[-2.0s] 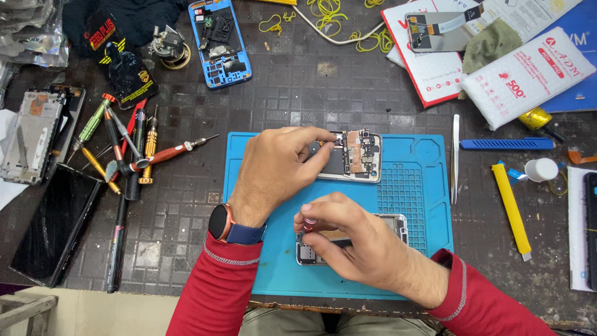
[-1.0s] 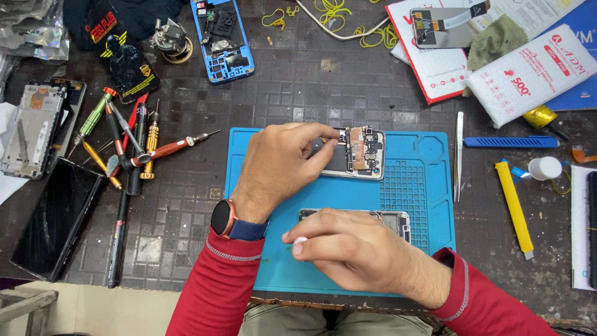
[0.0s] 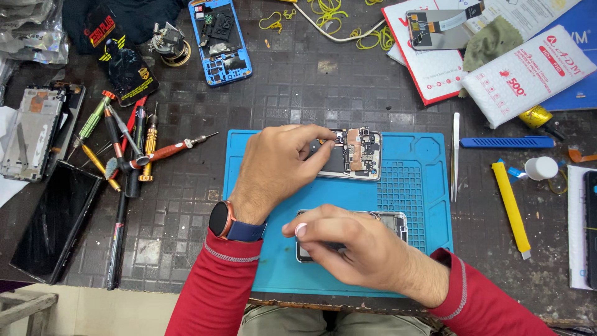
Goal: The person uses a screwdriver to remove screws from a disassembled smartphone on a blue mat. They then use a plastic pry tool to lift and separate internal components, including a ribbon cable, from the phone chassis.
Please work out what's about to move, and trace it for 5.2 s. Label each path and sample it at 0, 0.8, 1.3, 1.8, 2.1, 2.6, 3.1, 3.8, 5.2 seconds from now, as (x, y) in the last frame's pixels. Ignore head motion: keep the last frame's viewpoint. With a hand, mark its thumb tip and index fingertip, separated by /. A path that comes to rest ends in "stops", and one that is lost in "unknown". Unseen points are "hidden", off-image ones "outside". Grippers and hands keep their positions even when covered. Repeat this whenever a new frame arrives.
dark red precision screwdriver with silver cap: (302, 231) (303, 236) (305, 232) (302, 233) (306, 229) (307, 236) (305, 236) (303, 243) (391, 140)
left hand: (329, 147)/(331, 135) (328, 148)/(330, 137) (329, 148)/(330, 137) (328, 147)/(330, 136) (328, 147)/(331, 136) (326, 149)/(330, 136) (327, 149)/(331, 135) (328, 149)/(332, 135) (342, 166)/(347, 154)
right hand: (303, 244)/(304, 226) (304, 254)/(308, 232) (306, 245)/(307, 229) (307, 244)/(304, 232) (311, 243)/(309, 224) (304, 261)/(314, 234) (303, 251)/(307, 231) (306, 252)/(308, 238) (405, 136)/(436, 117)

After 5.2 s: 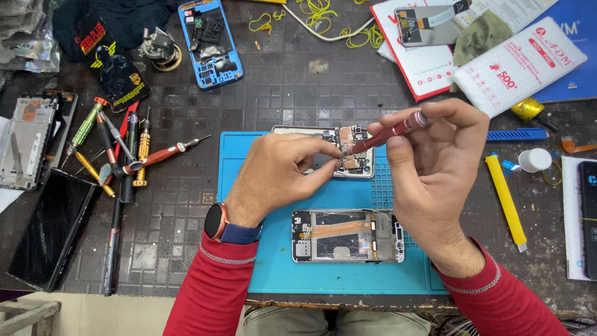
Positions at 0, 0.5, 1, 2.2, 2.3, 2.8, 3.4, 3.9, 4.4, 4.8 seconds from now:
dark red precision screwdriver with silver cap: (382, 137) (320, 234) (309, 240) (301, 270) (300, 255) (296, 271) (305, 265) (306, 269) (309, 265) (308, 271)
left hand: (335, 164)/(339, 152) (320, 149)/(326, 133) stops
right hand: (397, 133)/(426, 114) (316, 251)/(332, 222) (307, 260)/(315, 234) (313, 284)/(305, 277) (315, 268)/(306, 263) (315, 284)/(308, 273) (322, 274)/(316, 266) (311, 282)/(312, 268) (319, 274)/(319, 270) (324, 275)/(316, 271)

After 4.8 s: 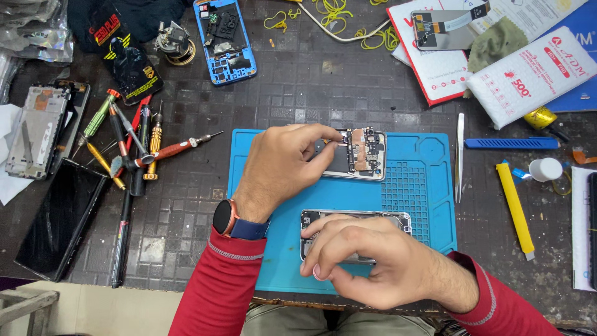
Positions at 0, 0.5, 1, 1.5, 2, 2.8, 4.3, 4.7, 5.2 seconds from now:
dark red precision screwdriver with silver cap: (317, 270) (318, 270) (312, 267) (306, 268) (310, 264) (308, 255) (397, 152) (319, 242) (315, 255)
left hand: (331, 147)/(337, 135) (331, 146)/(337, 134) (329, 148)/(335, 136) (327, 147)/(333, 136) (329, 148)/(334, 135) (326, 148)/(332, 134) (341, 160)/(342, 151) (337, 157)/(338, 146) (337, 156)/(336, 145)
right hand: (332, 275)/(325, 270) (324, 283)/(322, 274) (325, 278)/(318, 269) (322, 283)/(317, 273) (323, 276)/(317, 263) (322, 264)/(316, 251) (397, 159)/(436, 138) (320, 260)/(329, 238) (312, 275)/(323, 253)

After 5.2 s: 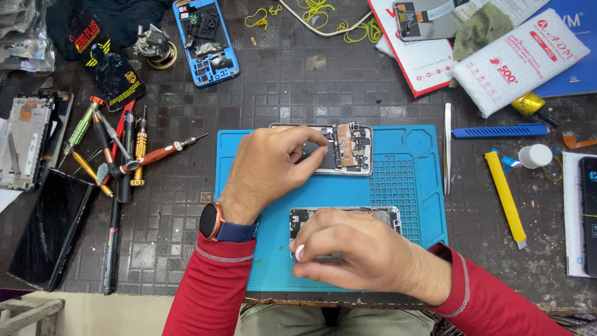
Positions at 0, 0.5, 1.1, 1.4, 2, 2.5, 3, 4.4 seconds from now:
dark red precision screwdriver with silver cap: (300, 253) (284, 275) (290, 249) (289, 256) (295, 259) (291, 265) (294, 262) (299, 253)
right hand: (299, 273)/(308, 251) (298, 289)/(291, 276) (299, 265)/(295, 253) (300, 270)/(293, 257) (299, 271)/(296, 259) (304, 275)/(295, 259) (296, 273)/(295, 258) (302, 269)/(300, 254)

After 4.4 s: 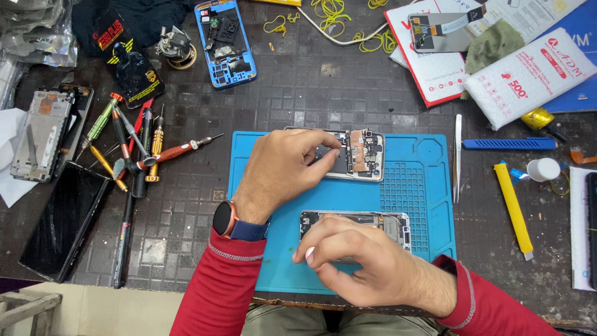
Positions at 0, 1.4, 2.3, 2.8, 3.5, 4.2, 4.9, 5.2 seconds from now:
dark red precision screwdriver with silver cap: (310, 254) (396, 144) (398, 145) (401, 149) (322, 216) (335, 202) (341, 192) (299, 241)
left hand: (334, 155)/(336, 146) (342, 175)/(344, 157) (343, 169)/(338, 150) (339, 161)/(339, 152) (336, 156)/(334, 147) (337, 155)/(334, 147) (336, 152)/(332, 144) (321, 134)/(317, 129)
right hand: (312, 270)/(312, 255) (411, 143)/(444, 119) (412, 143)/(445, 119) (413, 149)/(449, 126) (327, 225)/(333, 200) (343, 205)/(354, 176) (351, 190)/(357, 161) (315, 240)/(317, 225)

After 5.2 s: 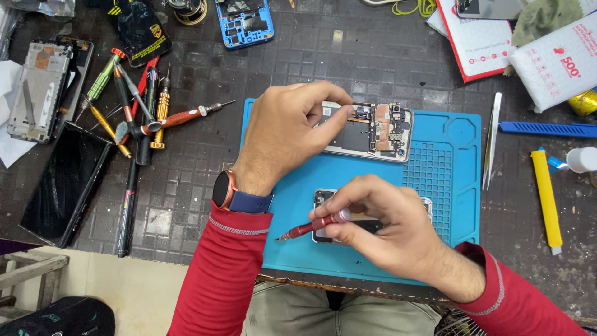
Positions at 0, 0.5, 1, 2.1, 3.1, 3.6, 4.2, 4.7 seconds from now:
dark red precision screwdriver with silver cap: (314, 225) (301, 244) (410, 129) (451, 107) (423, 137) (417, 165) hidden hidden
left hand: (347, 110)/(343, 105) (351, 114)/(348, 105) (347, 114)/(350, 101) (356, 129)/(360, 118) (350, 126)/(358, 112) (351, 127)/(355, 117) stops
right hand: (332, 225)/(336, 209) (316, 244)/(318, 231) (430, 121)/(449, 105) (478, 91)/(506, 80) (453, 114)/(455, 89) (413, 162)/(412, 139) (340, 237)/(306, 212) (341, 237)/(314, 212)

